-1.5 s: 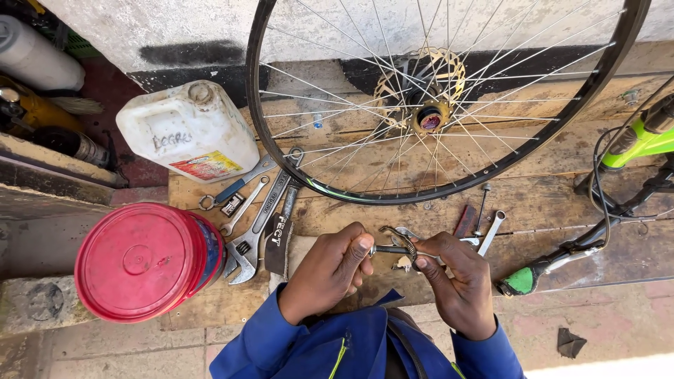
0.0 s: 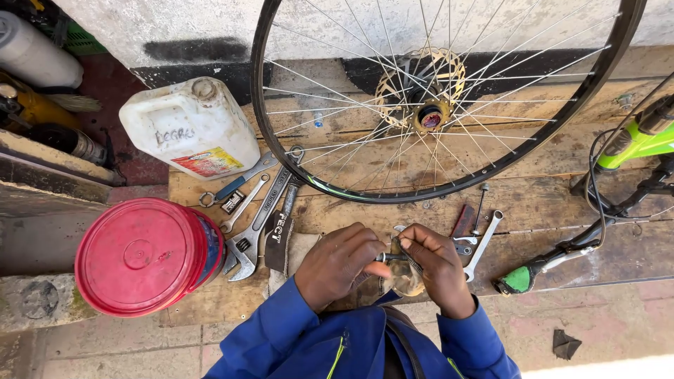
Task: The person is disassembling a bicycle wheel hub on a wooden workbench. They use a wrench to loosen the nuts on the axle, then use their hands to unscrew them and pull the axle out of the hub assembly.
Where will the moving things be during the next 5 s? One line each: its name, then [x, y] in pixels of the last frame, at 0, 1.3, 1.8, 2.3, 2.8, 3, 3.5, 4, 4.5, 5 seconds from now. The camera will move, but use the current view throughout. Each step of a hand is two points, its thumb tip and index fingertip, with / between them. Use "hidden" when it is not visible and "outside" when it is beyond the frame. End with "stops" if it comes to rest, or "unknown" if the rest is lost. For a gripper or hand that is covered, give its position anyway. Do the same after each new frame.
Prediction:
black hub axle with cone and locknut: [392, 257] hidden [391, 238] [398, 237] [394, 242] [393, 250] [385, 233] [389, 240] [391, 260] [390, 241]
stained beige rag with dark trim: [404, 276] [396, 277] [438, 243] [430, 245] [415, 254] [410, 268] [429, 246] [403, 232] [391, 281] [428, 244]
left hand: [393, 272]/[382, 253] [401, 262]/[391, 271] [362, 237]/[365, 248] [369, 243]/[367, 249] [373, 250]/[373, 248] [381, 258]/[380, 244] [361, 240]/[370, 231] [366, 242]/[370, 240] [376, 266]/[391, 256] [351, 241]/[366, 234]
right hand: [400, 239]/[396, 250] [391, 241]/[400, 263] [479, 224]/[471, 228] [467, 236]/[459, 233] [412, 245]/[411, 233] [413, 239]/[413, 252] [462, 219]/[459, 214] [412, 251]/[408, 234] [394, 238]/[387, 247] [478, 225]/[462, 209]

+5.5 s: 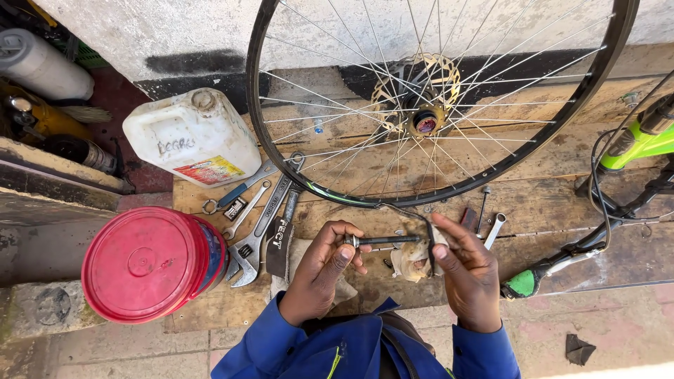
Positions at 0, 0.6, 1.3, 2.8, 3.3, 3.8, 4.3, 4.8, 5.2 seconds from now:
black hub axle with cone and locknut: [381, 240] [383, 245] [367, 236] hidden [344, 239] [342, 243] [336, 244] [340, 242] [349, 239]
stained beige rag with dark trim: [417, 253] [405, 265] [420, 260] [392, 238] [389, 257] [452, 238] [473, 219] stops
flat dark cone wrench: [405, 237] [405, 237] [405, 237] [405, 237] [405, 237] [405, 237] [426, 244] [419, 243] [385, 246]
left hand: [349, 246]/[361, 238] [356, 250]/[367, 244] [357, 253]/[366, 237] [375, 276]/[395, 240] [353, 241]/[355, 250] [351, 241]/[355, 252] [345, 243]/[347, 254] [349, 242]/[354, 248] [360, 243]/[348, 262]
right hand: [436, 251]/[440, 218] [414, 248]/[408, 239] [439, 226]/[433, 223] [376, 266]/[381, 278] [385, 269]/[392, 237] [508, 221]/[489, 232] [435, 252]/[446, 242] [436, 255]/[438, 251] [400, 257]/[400, 254]

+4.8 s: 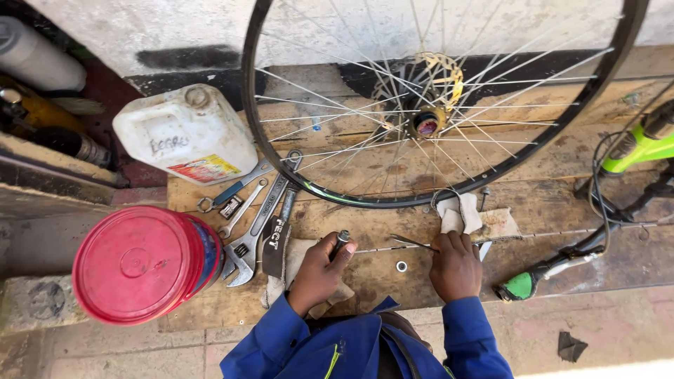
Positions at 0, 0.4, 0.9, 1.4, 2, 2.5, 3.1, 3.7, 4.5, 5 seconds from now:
black hub axle with cone and locknut: [339, 243] [348, 241] [354, 242] [353, 241] [364, 252] [368, 246] [371, 263] [373, 255] [369, 252] [372, 263]
flat dark cone wrench: [419, 244] [385, 249] [384, 254] [384, 254] [371, 253] [372, 245] [374, 249] [379, 252] [372, 249] [372, 259]
silver combination wrench: [483, 251] [483, 251] [483, 251] [483, 251] [483, 251] [483, 251] [483, 251] [487, 255] [452, 270] [399, 269]
left hand: [348, 243]/[353, 250] [359, 245]/[347, 263] [352, 249]/[347, 267] [356, 247]/[344, 263] [366, 260]/[355, 266] [368, 251]/[361, 253] [389, 266]/[371, 273] [386, 260]/[384, 243] [383, 256]/[383, 254] [395, 275]/[379, 261]
right hand: [435, 256]/[437, 252] [399, 259]/[399, 256] [387, 263]/[386, 250] [386, 264]/[382, 248] [363, 259]/[359, 245] [374, 247]/[362, 227] [420, 251]/[414, 240] [463, 264]/[484, 263] [443, 284]/[443, 280] [403, 278]/[388, 258]

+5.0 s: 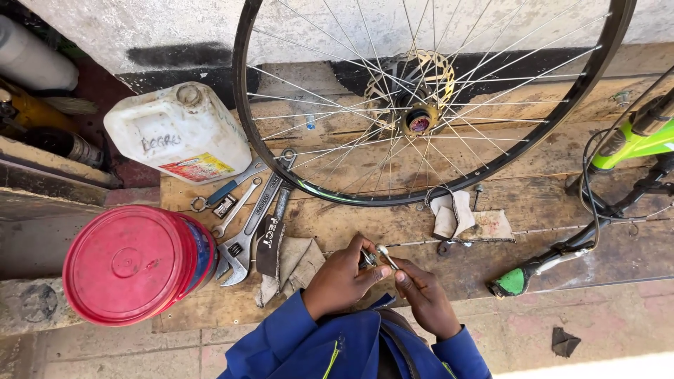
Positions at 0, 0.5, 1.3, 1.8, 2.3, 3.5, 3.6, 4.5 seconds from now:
black hub axle with cone and locknut: [366, 259] [363, 255] [372, 262] [368, 266] [376, 272] [366, 288] [365, 287] [361, 285]
silver combination wrench: [390, 261] [380, 257] [385, 260] [401, 260] [439, 277] [382, 242] [376, 242] [371, 234]
left hand: [389, 270]/[373, 257] [382, 262]/[365, 249] [402, 267]/[375, 252] [399, 278]/[372, 256] [390, 282]/[376, 260] [370, 297]/[368, 277] [369, 298]/[367, 277] [364, 295]/[360, 274]
right hand: [398, 274]/[383, 254] [382, 263]/[365, 251] [386, 278]/[376, 249] [401, 273]/[392, 271] [445, 265]/[433, 272] [375, 209]/[387, 236] [367, 210]/[379, 237] [366, 202]/[373, 228]

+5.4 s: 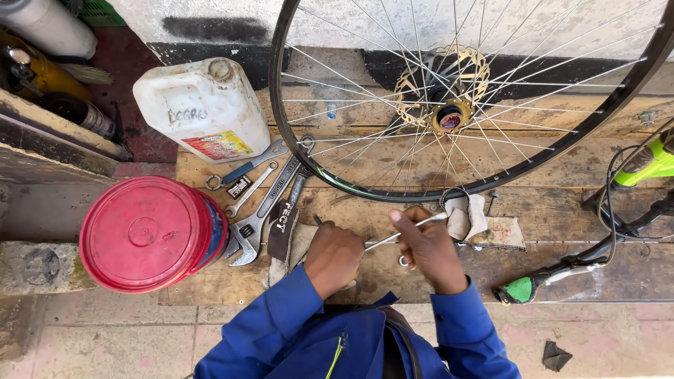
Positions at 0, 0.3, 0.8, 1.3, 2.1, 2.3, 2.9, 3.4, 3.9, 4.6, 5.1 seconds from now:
black hub axle with cone and locknut: hidden hidden hidden hidden hidden hidden hidden hidden hidden [392, 230] [393, 247]
flat dark cone wrench: [320, 223] [330, 217] [337, 208] [338, 199] [335, 201] [328, 198] [335, 199] [331, 196] [327, 201] [421, 207] [416, 243]
silver combination wrench: [400, 233] [422, 243] [413, 248] [394, 231] [379, 238] [371, 242] [381, 246] [379, 245] [404, 262] [412, 259] [430, 272]
left hand: [354, 255]/[348, 262] [357, 250]/[353, 258] [353, 243]/[346, 253] [344, 236]/[337, 254] [343, 235]/[336, 255] [331, 234]/[331, 250] [355, 235]/[342, 246] [351, 230]/[343, 238] [370, 252]/[358, 236] [416, 251]/[419, 212] [419, 256]/[428, 237]
right hand: [394, 215]/[397, 228] [432, 217]/[463, 198] [390, 255]/[412, 261] [385, 261]/[410, 260] [382, 263]/[410, 261] [369, 273]/[400, 247] [366, 275]/[400, 244] [359, 262]/[392, 230] [399, 258]/[414, 254] [408, 276]/[412, 270] [409, 253]/[424, 218]

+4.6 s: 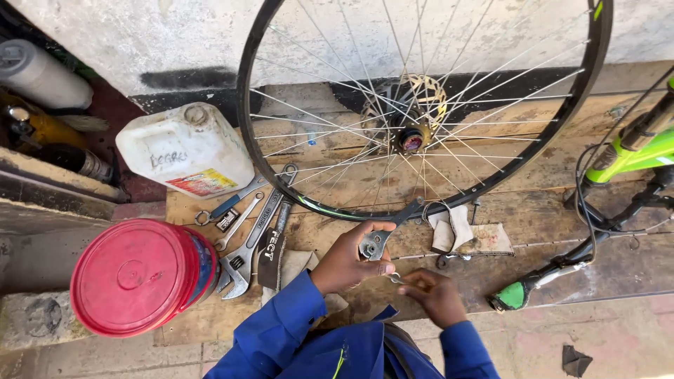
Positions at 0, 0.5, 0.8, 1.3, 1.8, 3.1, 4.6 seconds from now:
black hub axle with cone and locknut: [370, 247] [371, 265] hidden hidden hidden [410, 263] [411, 242]
flat dark cone wrench: [394, 223] [393, 259] [396, 263] [397, 268] [456, 277] [422, 254] [422, 254]
silver combination wrench: [388, 275] [375, 282] stops
left hand: [393, 266]/[395, 228] [395, 271]/[404, 252] [382, 256]/[394, 248] [390, 251]/[387, 265] [282, 203]/[304, 196] [370, 244]/[372, 251] [378, 259]/[395, 243]
right hand: [399, 291]/[403, 284] [389, 268]/[401, 233] [388, 269]/[396, 277] [399, 270]/[402, 274] [450, 281]/[455, 288] [426, 275]/[432, 260] [428, 271]/[432, 254]

